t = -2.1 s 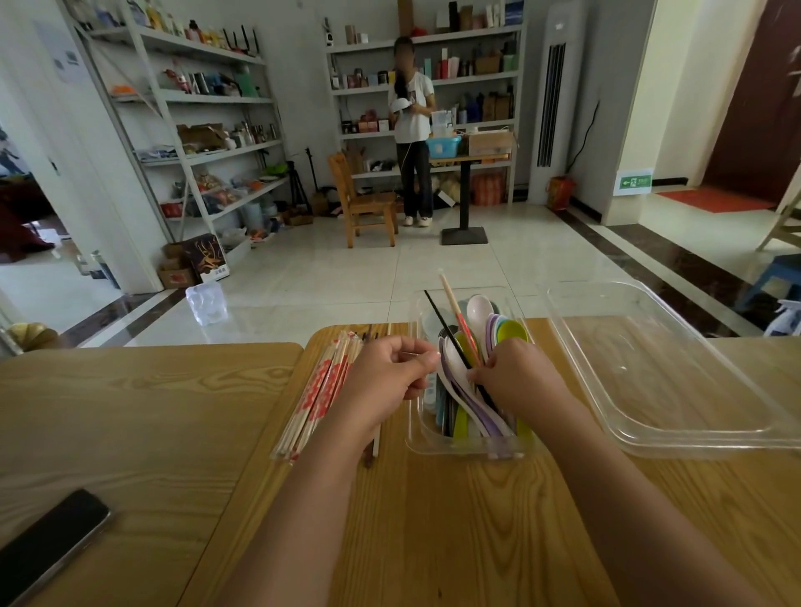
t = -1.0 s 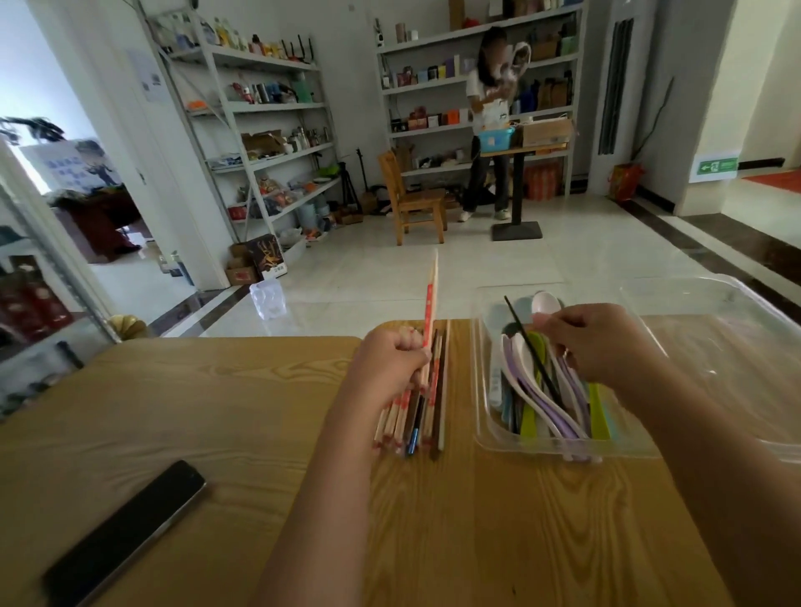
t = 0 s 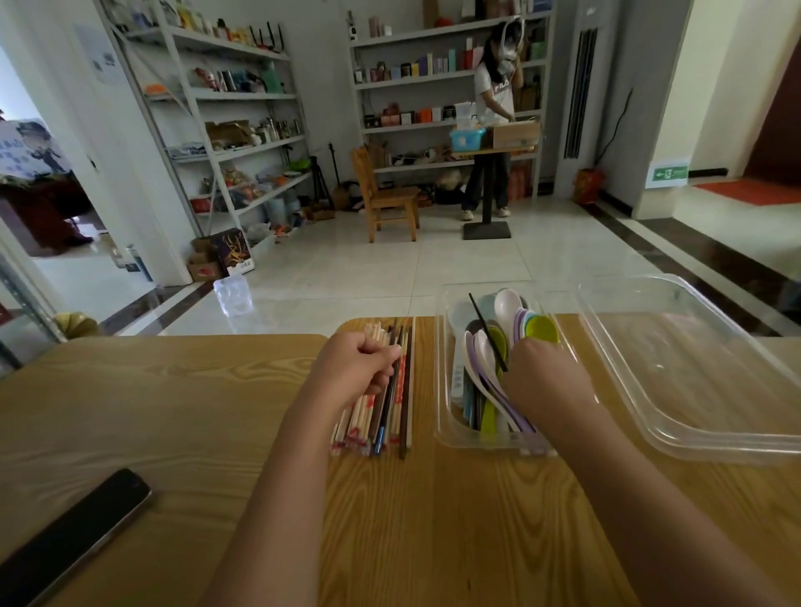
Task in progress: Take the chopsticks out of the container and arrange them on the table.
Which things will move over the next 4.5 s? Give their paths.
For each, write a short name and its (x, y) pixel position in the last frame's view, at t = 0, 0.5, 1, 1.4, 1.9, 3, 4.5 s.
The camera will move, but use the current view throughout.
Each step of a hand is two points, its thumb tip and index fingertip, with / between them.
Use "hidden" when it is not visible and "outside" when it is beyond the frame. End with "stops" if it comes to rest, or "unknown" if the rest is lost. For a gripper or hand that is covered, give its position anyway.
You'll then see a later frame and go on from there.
black chopstick with blue end: (496, 350) (504, 312) (509, 286) (419, 307) (350, 379) hidden (341, 384)
lime green plastic spoon: hidden hidden hidden hidden hidden (549, 378) (514, 336)
bunch of colorful plastic spoons: (498, 375) (498, 375) (498, 375) (498, 375) (498, 375) (498, 375) (492, 349)
left hand: (396, 350)/(391, 360) (449, 358)/(445, 362) (485, 345)/(488, 347) (408, 339)/(409, 347) (347, 399)/(336, 410) (436, 314)/(443, 310) (437, 325)/(461, 337)
right hand: (517, 367)/(519, 378) (514, 342)/(521, 365) (497, 305)/(492, 334) (494, 304)/(491, 328) (498, 309)/(499, 334) (534, 341)/(558, 363) (471, 386)/(511, 342)

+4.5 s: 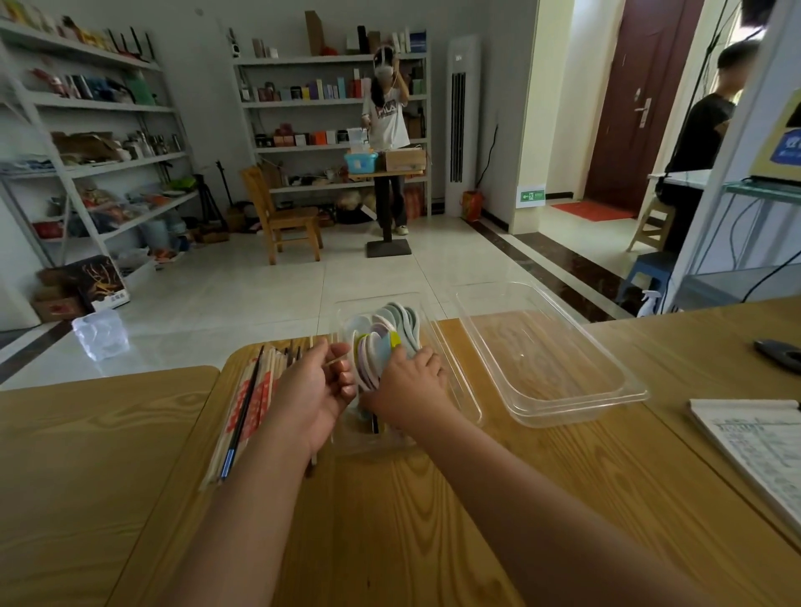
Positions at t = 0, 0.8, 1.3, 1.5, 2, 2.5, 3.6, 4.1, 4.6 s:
light wooden chopstick: hidden hidden hidden (414, 320) (326, 327) (225, 362) hidden hidden hidden
lime green plastic spoon: (394, 342) (357, 390) stops
bunch of colorful plastic spoons: (382, 357) (377, 381) (373, 382) (373, 382) (373, 382) (373, 382) (385, 377) (403, 367) (388, 372)
left hand: (328, 340)/(352, 348) (339, 341)/(365, 351) (340, 341)/(367, 353) (353, 346)/(371, 352) (333, 341)/(335, 341) (233, 378)/(229, 382) (354, 397)/(331, 362) (349, 399)/(330, 367) (349, 402)/(329, 369)
right hand: (367, 394)/(402, 349) (417, 388)/(416, 387) (419, 384)/(422, 394) (417, 362)/(423, 376) (348, 385)/(359, 405) (380, 330)/(393, 360) (351, 388)/(406, 326) (393, 362)/(405, 348) (344, 354)/(410, 301)

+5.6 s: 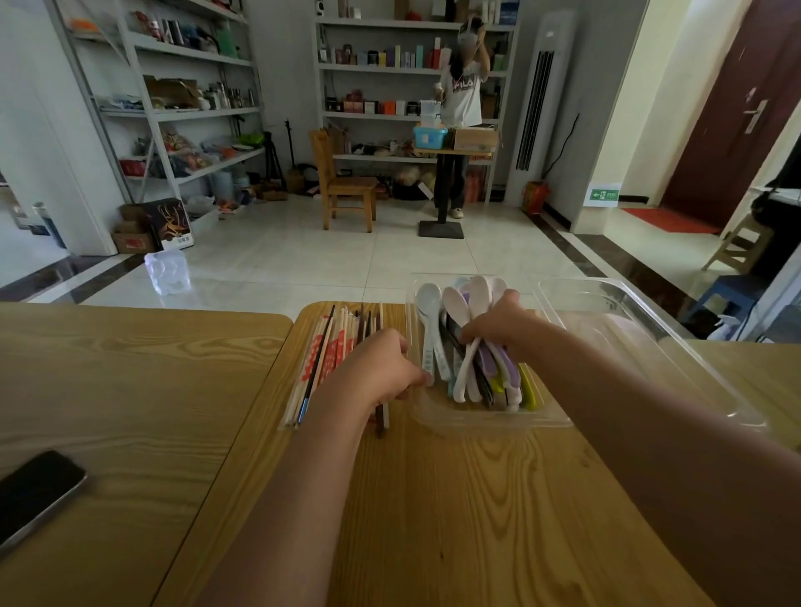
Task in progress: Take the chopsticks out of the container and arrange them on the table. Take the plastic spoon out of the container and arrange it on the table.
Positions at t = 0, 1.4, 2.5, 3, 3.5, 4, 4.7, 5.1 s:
white plastic spoon: hidden (448, 357) (471, 364) (471, 519) (418, 562) (418, 552) stops
lime green plastic spoon: (521, 372) (521, 372) (521, 372) (521, 372) (521, 372) (521, 372) (502, 341) (533, 343)
bunch of colorful plastic spoons: (482, 350) (475, 351) (465, 351) stops
left hand: (430, 375)/(408, 339) (418, 353)/(425, 354) (391, 392)/(401, 386) (344, 476)/(380, 489) (351, 526)/(365, 531) (366, 488)/(381, 485) (449, 338)/(458, 342) (410, 367)/(427, 374)
right hand: (464, 340)/(497, 302) (455, 365)/(480, 364) (479, 336)/(473, 341) (470, 535)/(455, 561) (414, 564)/(431, 591) (435, 527)/(459, 572) (511, 361)/(505, 361) (543, 342)/(539, 356)

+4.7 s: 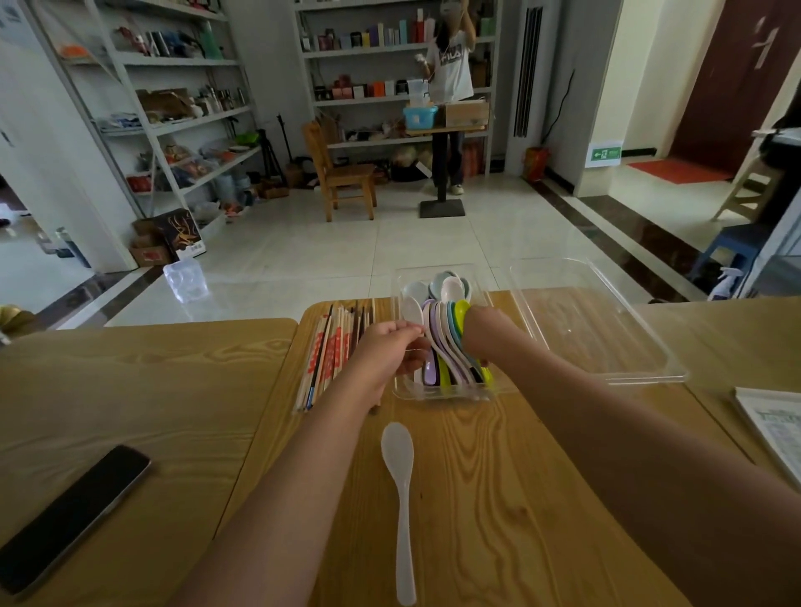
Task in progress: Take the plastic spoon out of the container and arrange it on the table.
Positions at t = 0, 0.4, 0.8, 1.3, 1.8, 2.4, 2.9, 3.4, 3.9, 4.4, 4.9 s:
lime green plastic spoon: (463, 328) (481, 327) (414, 513) (415, 497) (417, 497) (416, 507) stops
light blue plastic spoon: (458, 342) (458, 342) (458, 342) (458, 342) (458, 342) (458, 342) (463, 344) (471, 333) (439, 488) (433, 494) (418, 495)
left hand: (417, 330)/(425, 333) (382, 358)/(397, 362) (346, 442)/(368, 454) (362, 451)/(386, 465) (366, 431)/(390, 448) (408, 329)/(427, 341) (413, 325)/(433, 337) (396, 349)/(420, 361) (386, 433)/(407, 449) (388, 440)/(410, 456) (387, 416)/(411, 430)
right hand: (477, 342)/(473, 342) (497, 326)/(492, 338) (425, 500)/(430, 537) (415, 471)/(427, 494) (414, 463)/(420, 473) (478, 337)/(476, 339) (467, 348)/(472, 343) (464, 332)/(478, 344) (435, 482)/(446, 502) (434, 479)/(442, 501) (436, 447)/(447, 469)

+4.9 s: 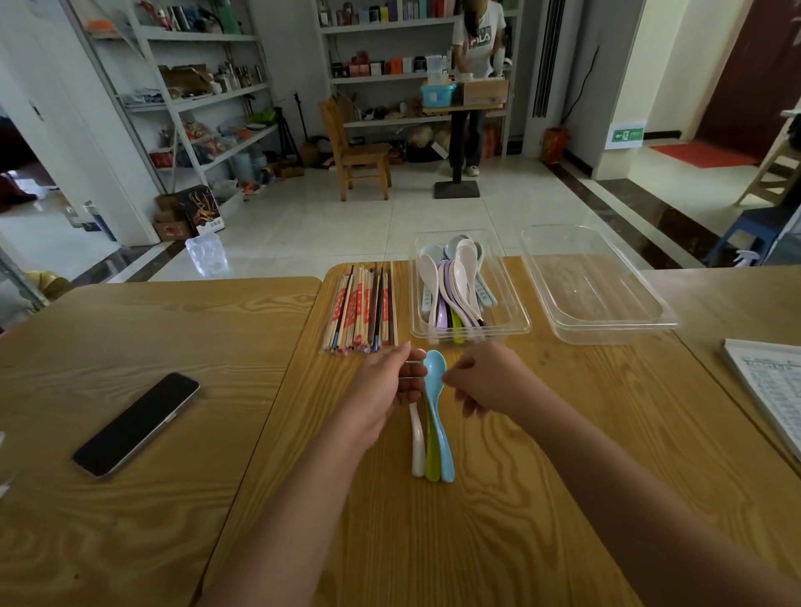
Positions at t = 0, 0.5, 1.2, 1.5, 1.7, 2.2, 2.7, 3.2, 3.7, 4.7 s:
white spoon with black handle: (467, 288) (470, 293) (476, 274) (481, 372) (467, 411) (446, 425) (438, 425) stops
pale pinkish-white plastic spoon: hidden hidden hidden hidden hidden hidden hidden hidden (456, 305) (486, 287)
left hand: (406, 345)/(427, 359) (427, 281)/(445, 293) (413, 280)/(433, 291) (397, 363)/(418, 374) (401, 379)/(422, 392) (409, 375)/(430, 390) (399, 373)/(420, 386) (410, 317)/(429, 330) (421, 275)/(436, 287) (410, 294)/(430, 304)
right hand: (448, 375)/(457, 394) (482, 303)/(483, 303) (473, 288)/(487, 297) (476, 386)/(482, 404) (460, 420)/(471, 439) (449, 420)/(444, 428) (445, 409)/(439, 405) (475, 315)/(473, 318) (471, 299)/(472, 297) (479, 290)/(489, 305)

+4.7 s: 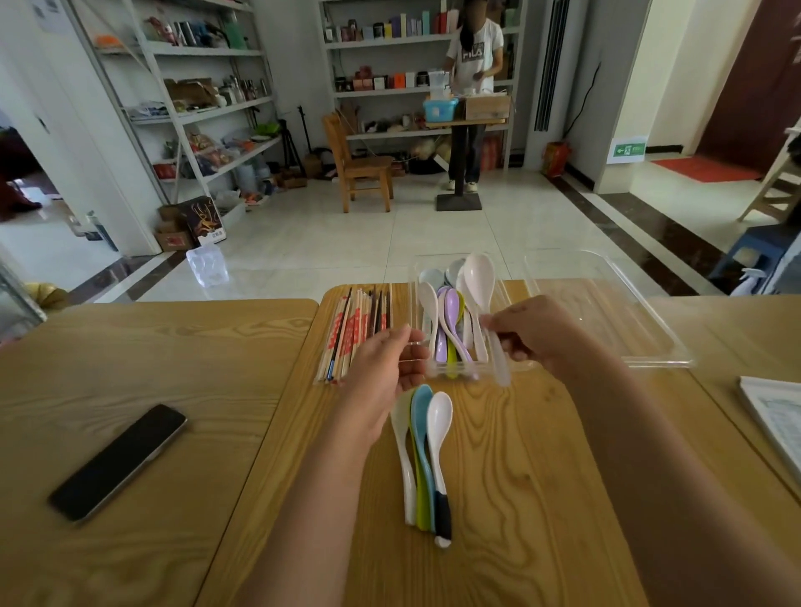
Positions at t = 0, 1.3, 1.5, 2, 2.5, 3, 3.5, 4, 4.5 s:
pale pinkish-white plastic spoon: (488, 319) (447, 463) stops
pale pinkish-white plastic spoon: (433, 322) (433, 322) (433, 322) (431, 316) (440, 283) (492, 395) (464, 455) (459, 464) (460, 467)
left hand: (408, 329)/(428, 339) (403, 376)/(422, 391) (407, 323)/(425, 336) (396, 292)/(410, 303) (392, 287)/(409, 298) (424, 386)/(444, 402) (416, 405)/(435, 419) (420, 403)/(442, 418) (422, 378)/(443, 393)
right hand: (481, 323)/(490, 339) (465, 394)/(474, 415) (457, 329)/(465, 343) (440, 290)/(440, 296) (455, 272)/(451, 277) (493, 372)/(492, 396) (460, 427)/(465, 451) (456, 434)/(466, 453) (466, 393)/(478, 418)

